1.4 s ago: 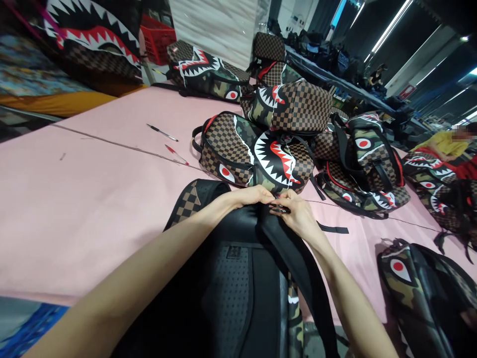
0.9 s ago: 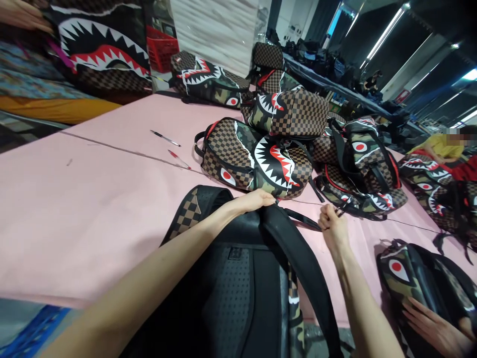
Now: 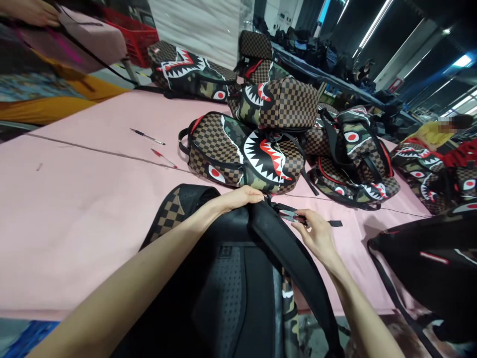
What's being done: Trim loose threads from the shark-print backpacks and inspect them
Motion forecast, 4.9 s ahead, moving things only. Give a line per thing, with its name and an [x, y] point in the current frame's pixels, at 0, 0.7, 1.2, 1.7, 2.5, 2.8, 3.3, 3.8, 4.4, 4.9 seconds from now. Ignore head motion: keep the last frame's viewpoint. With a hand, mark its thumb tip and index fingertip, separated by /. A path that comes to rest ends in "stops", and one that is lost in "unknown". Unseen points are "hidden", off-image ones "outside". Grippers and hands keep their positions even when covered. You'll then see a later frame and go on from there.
shark-print backpack with black padded back: [224, 278] [223, 278] [223, 278] [222, 278] [223, 279] [223, 283] [223, 284] [219, 318] outside outside
small metal thread snips: [294, 217] [290, 216] [289, 216] [288, 215] [299, 208] [279, 215] [289, 212] [305, 270] [266, 254] [255, 248]
left hand: [266, 201]/[261, 207] [265, 201]/[261, 207] [265, 201]/[260, 207] [266, 202]/[259, 207] [266, 202]/[261, 207] [266, 202]/[260, 207] [266, 203]/[259, 208] [256, 214]/[258, 209] [245, 301]/[238, 257] [241, 281]/[237, 247]
right hand: [292, 223]/[293, 214] [292, 217]/[291, 214] [292, 217]/[290, 214] [291, 216]/[289, 213] [295, 214]/[293, 210] [275, 214]/[278, 221] [284, 229]/[277, 223] [294, 275]/[288, 265] [259, 260]/[254, 250] [246, 246]/[247, 253]

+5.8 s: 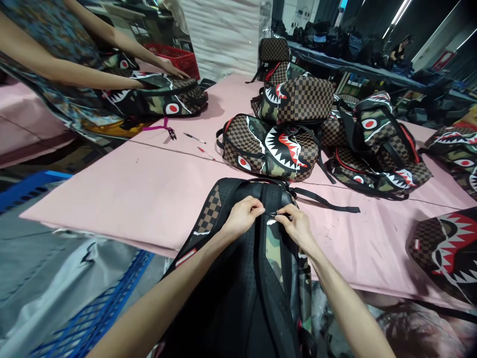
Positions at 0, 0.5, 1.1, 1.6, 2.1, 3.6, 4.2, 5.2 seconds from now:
shark-print backpack with black padded back: [240, 271] [239, 276] [239, 278] [238, 285] [238, 302] [244, 247] [246, 248] [247, 266]
small metal thread snips: [277, 215] [274, 221] [279, 215] [298, 313] [273, 356] [316, 177] [315, 181] hidden
left hand: [262, 211]/[262, 216] [269, 232]/[265, 228] [265, 232]/[263, 229] [180, 286]/[174, 258] outside/[184, 334] [212, 169]/[215, 175] [213, 167]/[218, 168] [216, 172]/[216, 182]
right hand: [279, 215]/[277, 215] [277, 223]/[276, 222] [281, 218]/[282, 218] [289, 315]/[298, 283] [289, 351]/[287, 313] [305, 185]/[299, 185] [305, 187]/[300, 188] [304, 197]/[305, 203]

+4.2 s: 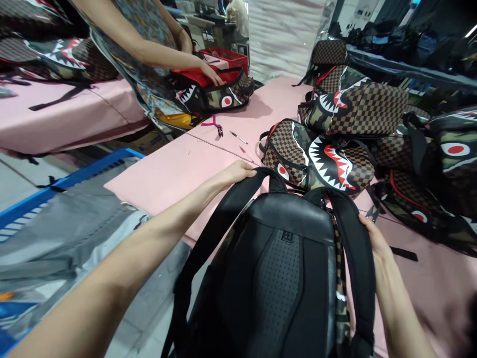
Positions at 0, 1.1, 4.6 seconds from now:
shark-print backpack with black padded back: [277, 275] [276, 297] outside
small metal thread snips: [371, 214] hidden outside
left hand: [258, 176]/[260, 177] [259, 182]/[256, 191] outside
right hand: [355, 218]/[348, 217] [354, 231]/[353, 238] outside

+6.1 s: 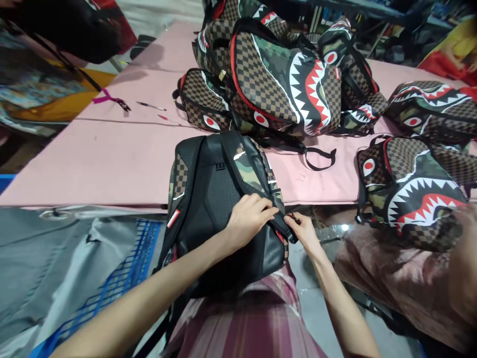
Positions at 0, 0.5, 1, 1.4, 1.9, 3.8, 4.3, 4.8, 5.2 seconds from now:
shark-print backpack with black padded back: [224, 212] [228, 207] [227, 209] [227, 208] [226, 208] [224, 189] [227, 188] [223, 188] [217, 186]
small metal thread snips: [293, 218] [291, 217] [290, 217] [281, 210] [315, 210] hidden [303, 193] [302, 199] [252, 265]
left hand: [271, 215]/[274, 210] [273, 215]/[271, 221] [266, 207]/[268, 213] [265, 207]/[266, 212] [265, 230]/[265, 238] [175, 235]/[167, 248] [169, 231]/[168, 250] [186, 225]/[186, 220] [194, 224]/[201, 211]
right hand: [283, 216]/[282, 218] [282, 219]/[284, 225] [288, 219]/[288, 214] [276, 213]/[275, 208] [304, 210]/[307, 201] unknown

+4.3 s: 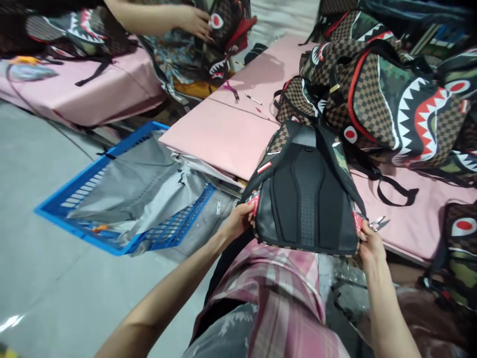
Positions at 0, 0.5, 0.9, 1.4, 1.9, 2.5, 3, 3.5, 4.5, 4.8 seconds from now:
shark-print backpack with black padded back: [306, 189] [304, 187] [302, 184] [303, 187] [309, 202] [303, 201] stops
small metal thread snips: [378, 225] [379, 231] [310, 268] [263, 250] [279, 267] [352, 289] [333, 290] [328, 285] [329, 285] [359, 294]
left hand: [258, 205]/[251, 219] [267, 205]/[267, 202] [271, 207]/[279, 199] [262, 233]/[271, 219] [274, 253]/[283, 242] [302, 262]/[306, 258] [319, 275]/[318, 273] [325, 270]/[321, 274] [320, 276]/[319, 278] [331, 245]/[332, 243]
right hand: [362, 221]/[367, 231] [365, 227]/[368, 234] [299, 262]/[301, 253] [262, 252]/[268, 249] [286, 265]/[278, 256] [345, 289]/[351, 280] [334, 298]/[332, 293] [329, 290]/[328, 286] [329, 288]/[328, 284] [355, 293]/[351, 288]

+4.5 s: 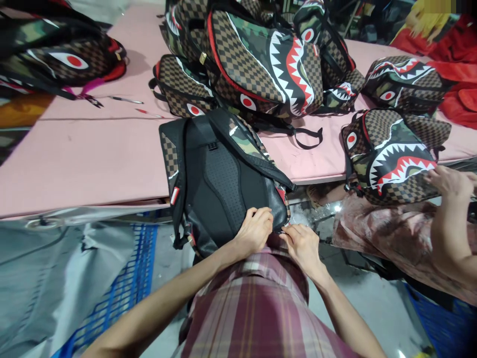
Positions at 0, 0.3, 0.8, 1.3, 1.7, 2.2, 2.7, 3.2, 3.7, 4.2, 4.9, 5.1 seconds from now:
shark-print backpack with black padded back: [225, 183] [223, 183] [222, 188] [226, 191] [218, 189] [222, 188] [220, 190] [219, 186] [215, 186] [220, 183] [218, 180] [215, 180]
small metal thread snips: [280, 232] [301, 222] [288, 198] [221, 139] [230, 164] [244, 182] [241, 180] [218, 151] [220, 155] [229, 165] [222, 170] [219, 169]
left hand: [270, 230]/[271, 233] [267, 202]/[268, 200] [175, 178]/[172, 166] [204, 133]/[201, 142] [208, 140]/[202, 147] [206, 169]/[210, 174] [215, 165]/[217, 172] [203, 161]/[208, 167] [201, 159]/[206, 166] [218, 188]/[219, 187] [218, 186]/[219, 185] [214, 184]/[215, 180]
right hand: [280, 234]/[280, 231] [298, 224]/[297, 222] [281, 197]/[281, 192] [228, 132]/[224, 136] [223, 154]/[228, 161] [243, 171]/[232, 170] [238, 168]/[231, 169] [219, 155]/[222, 150] [215, 159]/[219, 162] [226, 164]/[231, 167] [220, 166]/[225, 168] [216, 167]/[221, 169]

